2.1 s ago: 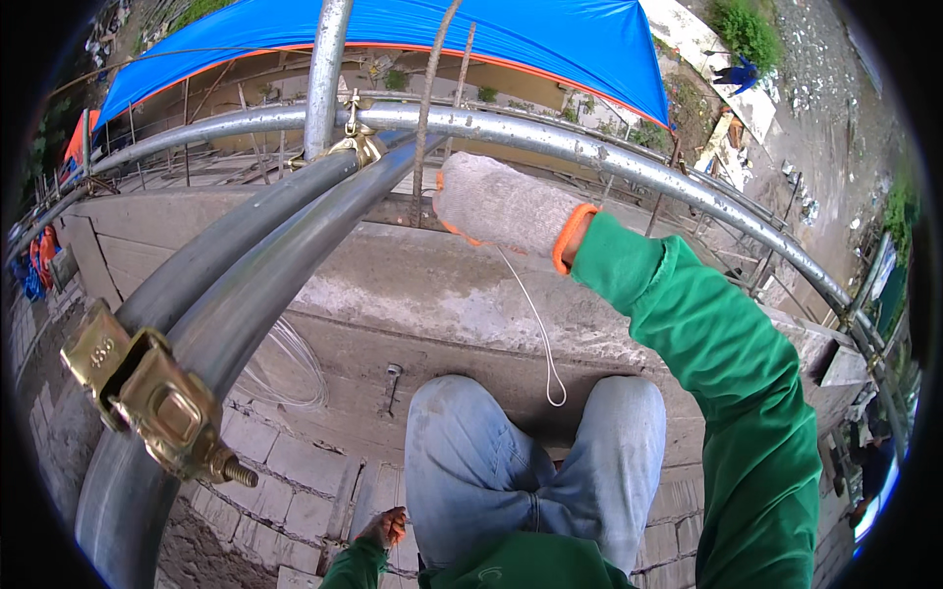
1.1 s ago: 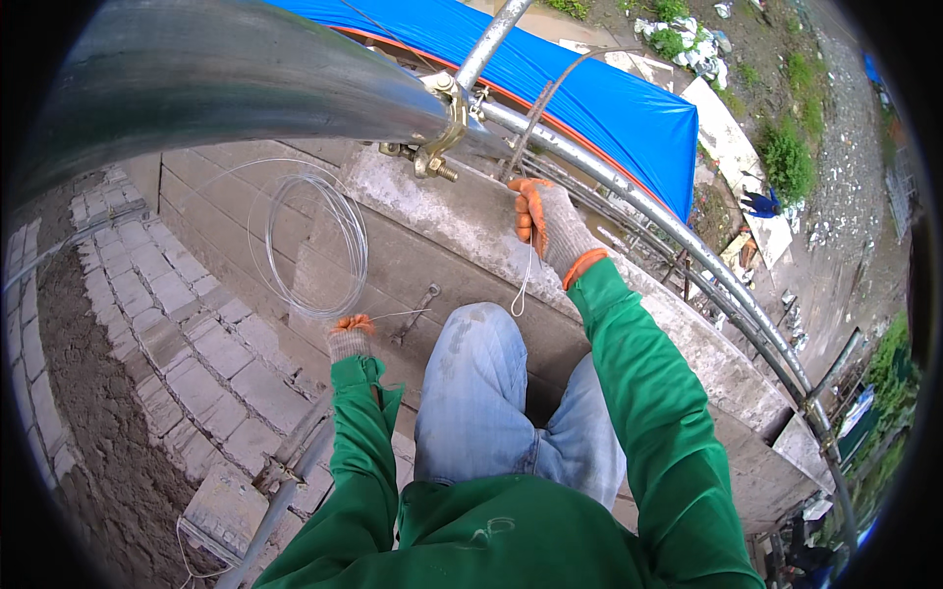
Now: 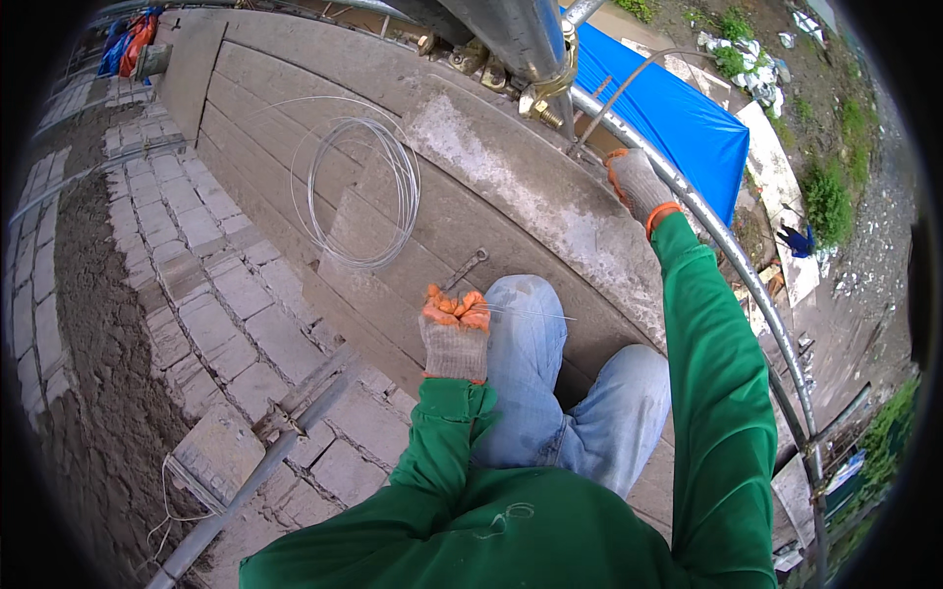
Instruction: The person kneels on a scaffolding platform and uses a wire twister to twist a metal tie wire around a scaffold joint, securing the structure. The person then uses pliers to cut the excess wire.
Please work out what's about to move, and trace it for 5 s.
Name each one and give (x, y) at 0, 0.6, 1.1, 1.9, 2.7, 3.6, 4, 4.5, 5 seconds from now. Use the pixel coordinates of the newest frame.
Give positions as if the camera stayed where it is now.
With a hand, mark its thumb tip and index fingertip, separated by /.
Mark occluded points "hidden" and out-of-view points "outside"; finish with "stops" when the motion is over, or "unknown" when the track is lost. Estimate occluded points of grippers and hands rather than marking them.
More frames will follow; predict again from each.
long doubled tie wire: (501, 309) (485, 245) (543, 208) (447, 278) (474, 295) (461, 278) (440, 284) (513, 227) (467, 246)
left hand: (438, 299)/(438, 314) (488, 230)/(497, 218) (502, 218)/(513, 200) (373, 332)/(371, 331) (351, 352)/(367, 361) (360, 336)/(358, 349) (466, 287)/(447, 260) (509, 233)/(517, 230) (467, 260)/(481, 254)
right hand: (610, 160)/(607, 158) (543, 199)/(557, 191) (551, 212)/(557, 192) (572, 201)/(581, 191) (592, 224)/(594, 214) (595, 203)/(599, 199) (567, 197)/(578, 201) (586, 158)/(585, 168) (589, 161)/(595, 166)

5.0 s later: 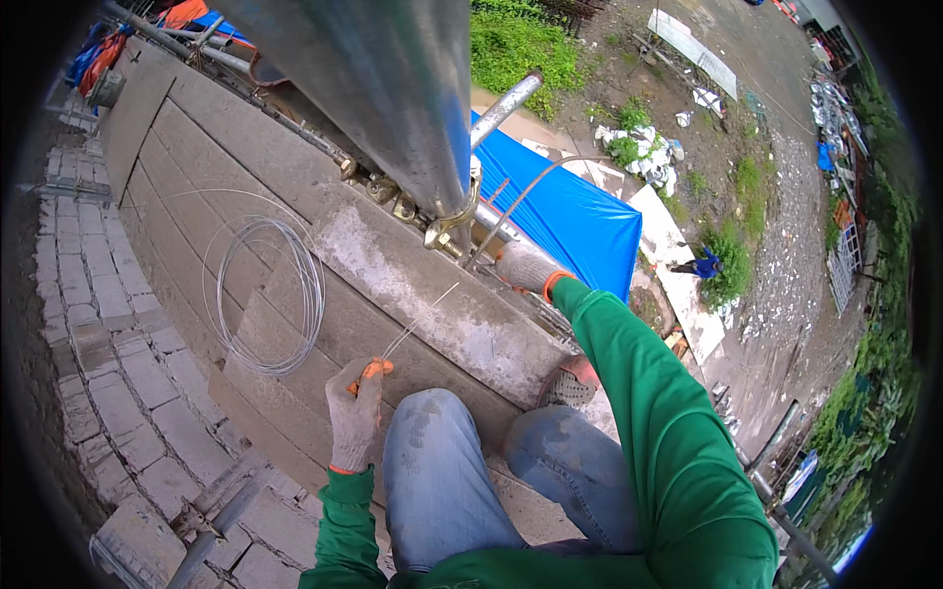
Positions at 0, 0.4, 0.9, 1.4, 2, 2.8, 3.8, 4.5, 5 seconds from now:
long doubled tie wire: (389, 352) (448, 278) (488, 271) (482, 269) (408, 324) (399, 329) (398, 328) (397, 326) (407, 323)
left hand: (390, 366)/(402, 360) (430, 291)/(433, 287) (471, 282)/(473, 271) (469, 276)/(472, 266) (470, 279)/(472, 268) (473, 281)/(477, 267) (474, 282)/(476, 266) (471, 279)/(476, 263) (463, 284)/(465, 245)
right hand: (505, 269)/(509, 274) (467, 266)/(465, 279) (473, 289)/(479, 297) (485, 292)/(487, 292) (495, 284)/(491, 266) (492, 286)/(491, 270) (488, 282)/(500, 278) (515, 269)/(504, 251) (497, 285)/(493, 271)

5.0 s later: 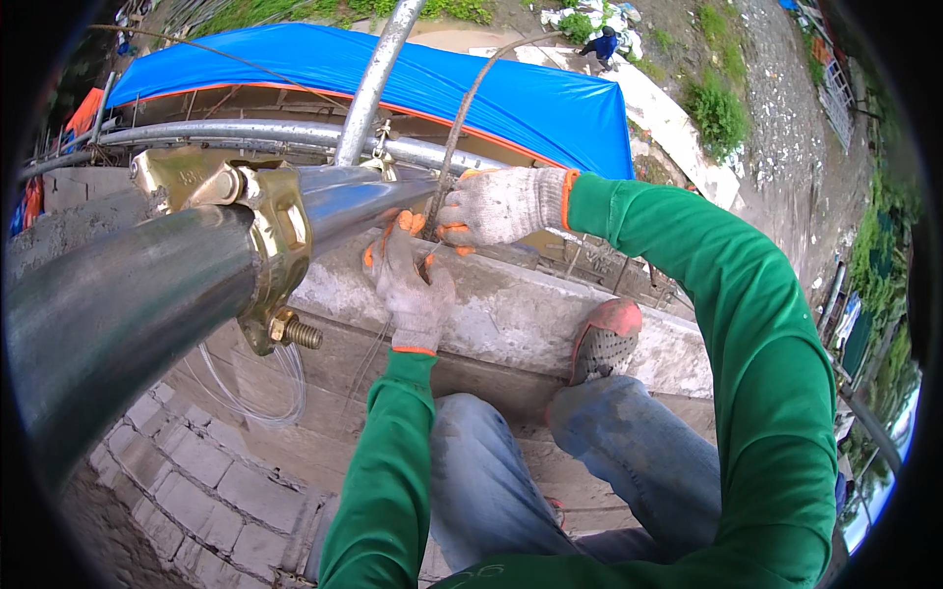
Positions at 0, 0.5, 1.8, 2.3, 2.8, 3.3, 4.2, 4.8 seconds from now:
steel combination wrench: hidden hidden (355, 434) (369, 424) (353, 414) (523, 193) (472, 204) (471, 211)
long doubled tie wire: (377, 339) (371, 346) (380, 360) (395, 346) (363, 397) (381, 348) stops
left hand: (425, 260)/(405, 216) (411, 266)/(390, 222) (451, 221)/(440, 214) (459, 215)/(448, 206) (456, 220)/(445, 209) (438, 223)/(433, 212) (427, 235)/(420, 224) (420, 235)/(417, 224)
right hand: (467, 245)/(454, 231) (436, 242)/(447, 235) (533, 376)/(515, 355) (382, 418)/(376, 416) (382, 398)/(365, 393) (526, 201)/(501, 193) (490, 203)/(455, 207) (465, 225)/(455, 217)

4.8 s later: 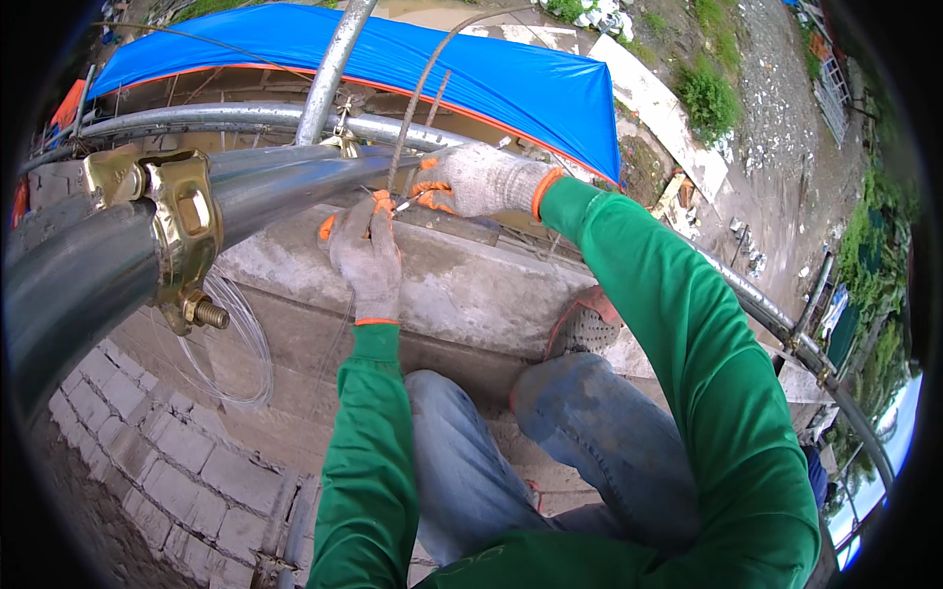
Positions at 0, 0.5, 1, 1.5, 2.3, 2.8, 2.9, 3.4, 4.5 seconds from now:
steel combination wrench: (435, 184) (424, 182) (412, 194) (415, 214) (380, 269) (323, 231) (344, 206) (411, 150) (433, 211)
long doubled tie wire: (345, 324) (349, 319) (345, 322) (344, 326) (343, 324) (342, 323) (345, 322) (418, 211) hidden
left hand: (381, 210)/(378, 199) (378, 205)/(375, 187) (369, 214)/(364, 195) (380, 231)/(362, 187) (409, 240)/(404, 192) (373, 246)/(368, 212) (387, 242)/(387, 212) (418, 237)/(403, 190) (379, 229)/(380, 181)
right hand: (428, 199)/(420, 191) (407, 203)/(428, 189) (408, 202)/(430, 212) (420, 210)/(416, 217) (367, 361)/(348, 342) (339, 251)/(317, 231) (349, 233)/(333, 221) (408, 69)/(399, 87) (439, 203)/(478, 217)

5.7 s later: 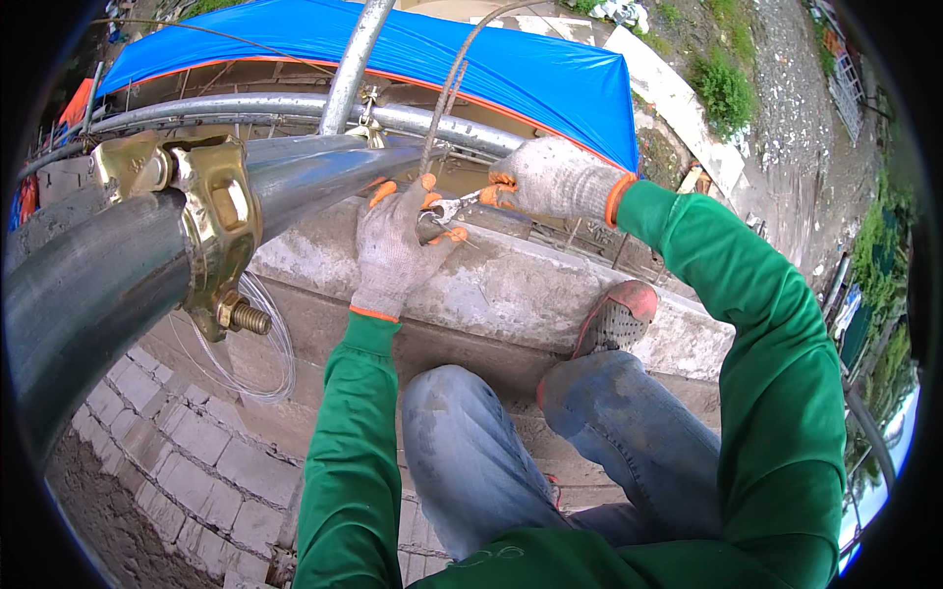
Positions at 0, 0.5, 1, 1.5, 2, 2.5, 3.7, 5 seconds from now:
steel combination wrench: (474, 199) (462, 186) (443, 180) (450, 251) (401, 247) (389, 260) (406, 163) (461, 215)
left hand: (455, 235)/(427, 180) (461, 223)/(418, 171) (448, 217)/(409, 167) (425, 211)/(406, 174) (395, 350)/(345, 317) (328, 304)/(326, 279) (401, 53)/(413, 67) (390, 210)/(388, 189)
right hand: (488, 199)/(507, 187) (500, 177)/(495, 164) (471, 160)/(453, 144) (451, 268)/(446, 272) (405, 254)/(389, 270) (416, 259)/(418, 236) (476, 126)/(477, 114) (487, 215)/(521, 223)

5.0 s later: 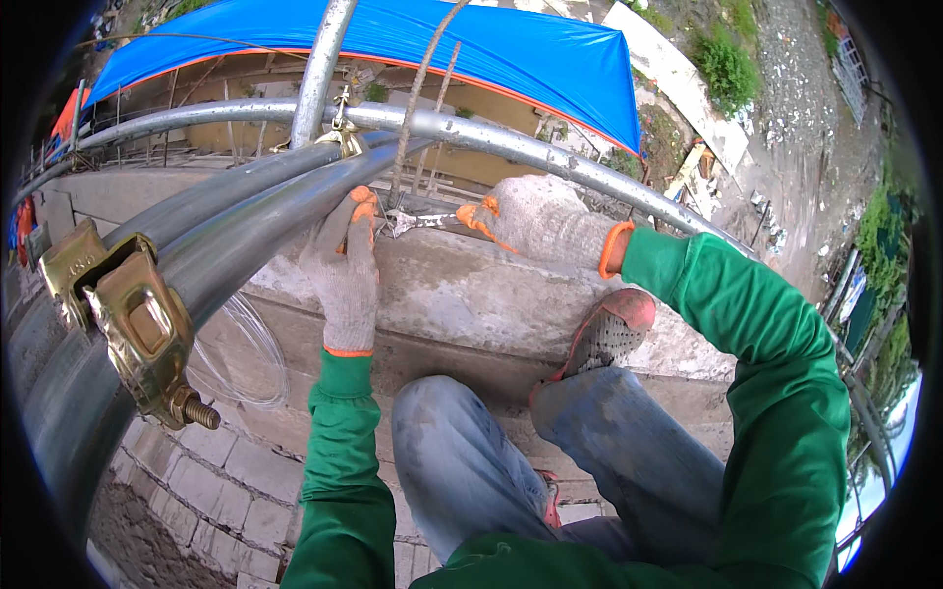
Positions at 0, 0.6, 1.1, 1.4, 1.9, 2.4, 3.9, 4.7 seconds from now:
steel combination wrench: (442, 221) (456, 231) (473, 172) (463, 227) (438, 205) (432, 193) (365, 254) (398, 241)
left hand: (364, 222)/(362, 199) (352, 322)/(337, 300) (374, 243)/(378, 222) (378, 244)/(388, 215) (371, 243)/(379, 211) (373, 244)/(377, 210) (311, 355)/(311, 330) (247, 210)/(262, 211)
right hand: (469, 220)/(507, 225) (470, 245)/(505, 265) (504, 188)/(533, 170) (495, 238)/(523, 223) (466, 205)/(492, 180) (459, 184)/(485, 159) (363, 270)/(332, 287) (393, 258)/(393, 221)

